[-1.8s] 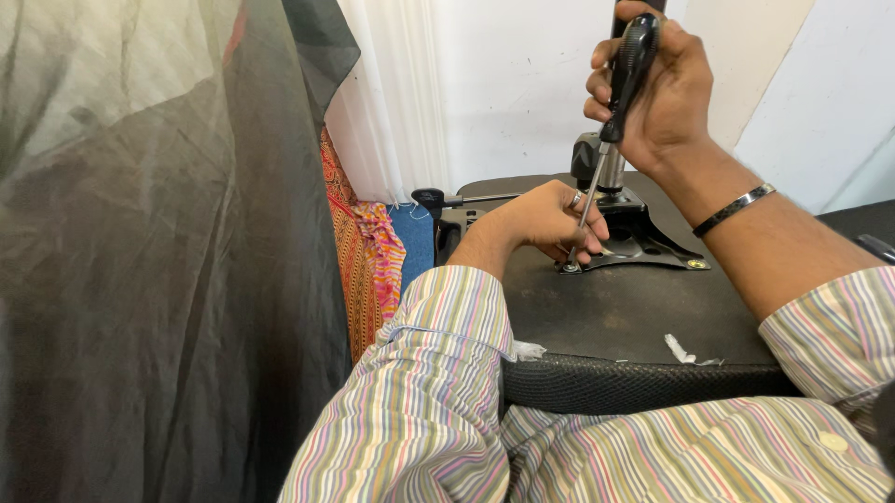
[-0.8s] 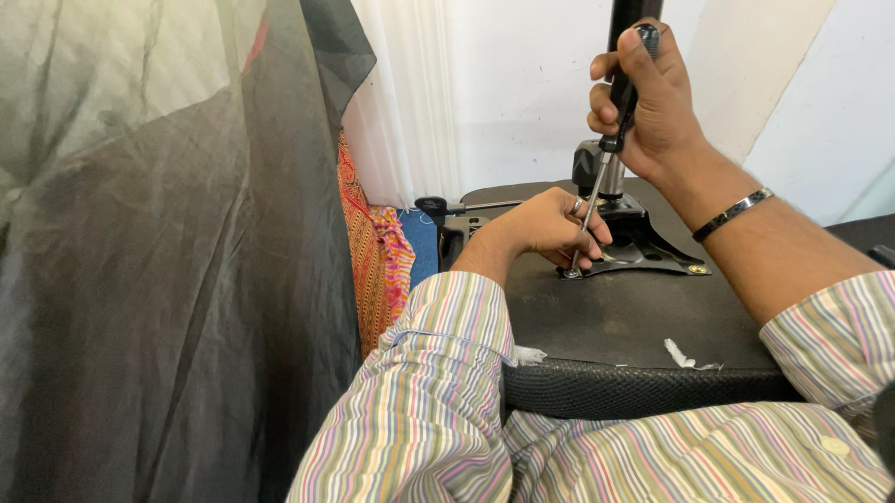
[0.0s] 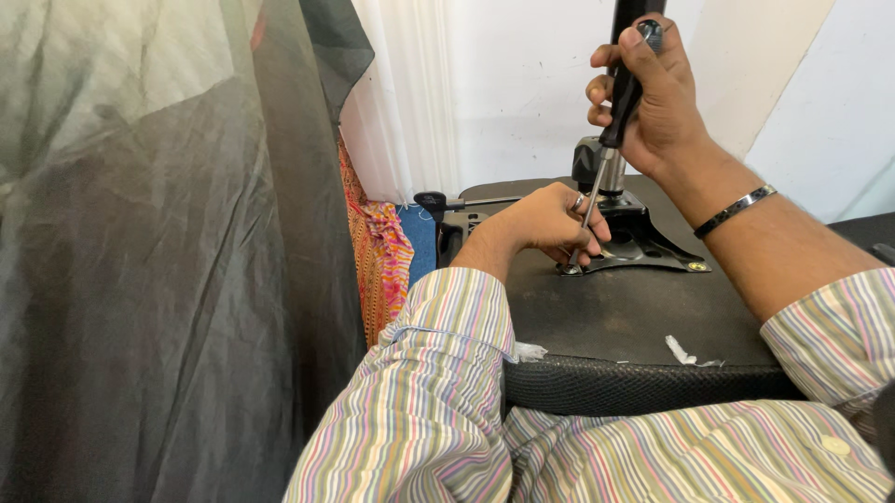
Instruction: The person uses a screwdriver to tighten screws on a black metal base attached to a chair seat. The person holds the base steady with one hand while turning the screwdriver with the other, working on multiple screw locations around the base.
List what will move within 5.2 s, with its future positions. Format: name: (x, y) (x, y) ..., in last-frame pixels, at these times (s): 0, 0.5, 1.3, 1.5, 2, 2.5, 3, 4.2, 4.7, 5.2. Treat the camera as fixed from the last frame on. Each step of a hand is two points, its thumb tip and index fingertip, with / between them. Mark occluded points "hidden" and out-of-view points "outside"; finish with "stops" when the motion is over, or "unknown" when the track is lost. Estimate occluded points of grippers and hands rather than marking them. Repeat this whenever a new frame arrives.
black-handled screwdriver: (613, 136) (590, 134) (617, 135) (614, 135) (595, 133) (590, 136) (617, 139) hidden (639, 70) (655, 106)
left hand: (591, 244)/(600, 240) (578, 236)/(580, 230) (608, 233)/(609, 221) (608, 233)/(612, 220) (594, 226)/(593, 222) (587, 228)/(591, 223) (610, 230)/(611, 230) (590, 251)/(554, 244) (639, 228)/(601, 242) (606, 226)/(602, 215)
right hand: (643, 35)/(633, 37) (616, 30)/(602, 29) (631, 48)/(636, 33) (650, 46)/(626, 37) (632, 38)/(599, 18) (623, 34)/(596, 25) (642, 39)/(623, 37) unknown

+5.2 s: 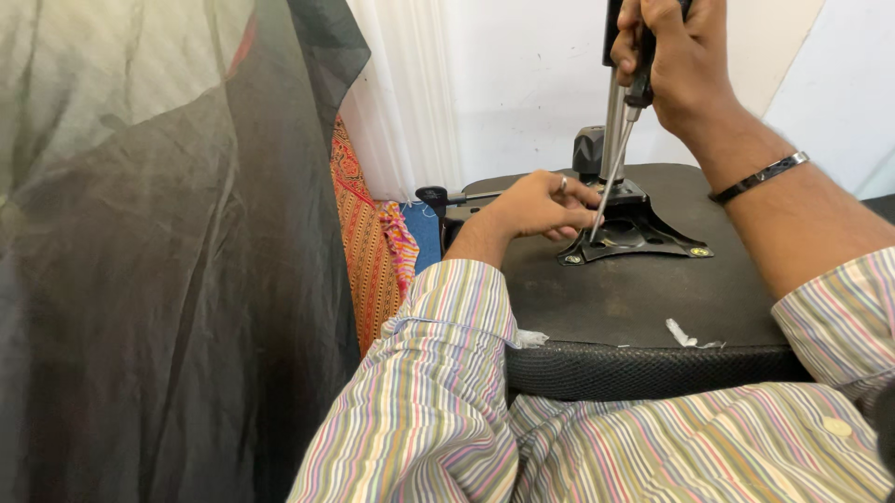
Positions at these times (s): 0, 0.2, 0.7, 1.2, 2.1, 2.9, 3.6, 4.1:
black-handled screwdriver: (638, 95) (613, 107) (603, 127) (606, 128) (608, 133) (600, 143) (593, 131) (606, 134)
left hand: (594, 217)/(591, 207) (573, 229)/(591, 230) (577, 242)/(573, 245) (584, 244)/(591, 245) (582, 251)/(581, 252) (586, 259)/(580, 258) (575, 251)/(562, 243) (585, 254)/(581, 249)
right hand: outside/(641, 29) (625, 9)/(624, 11) (624, 30)/(611, 7) (604, 56)/(613, 9) (628, 4)/(612, 35) (600, 34)/(603, 68) (609, 12)/(593, 48) (611, 17)/(606, 45)

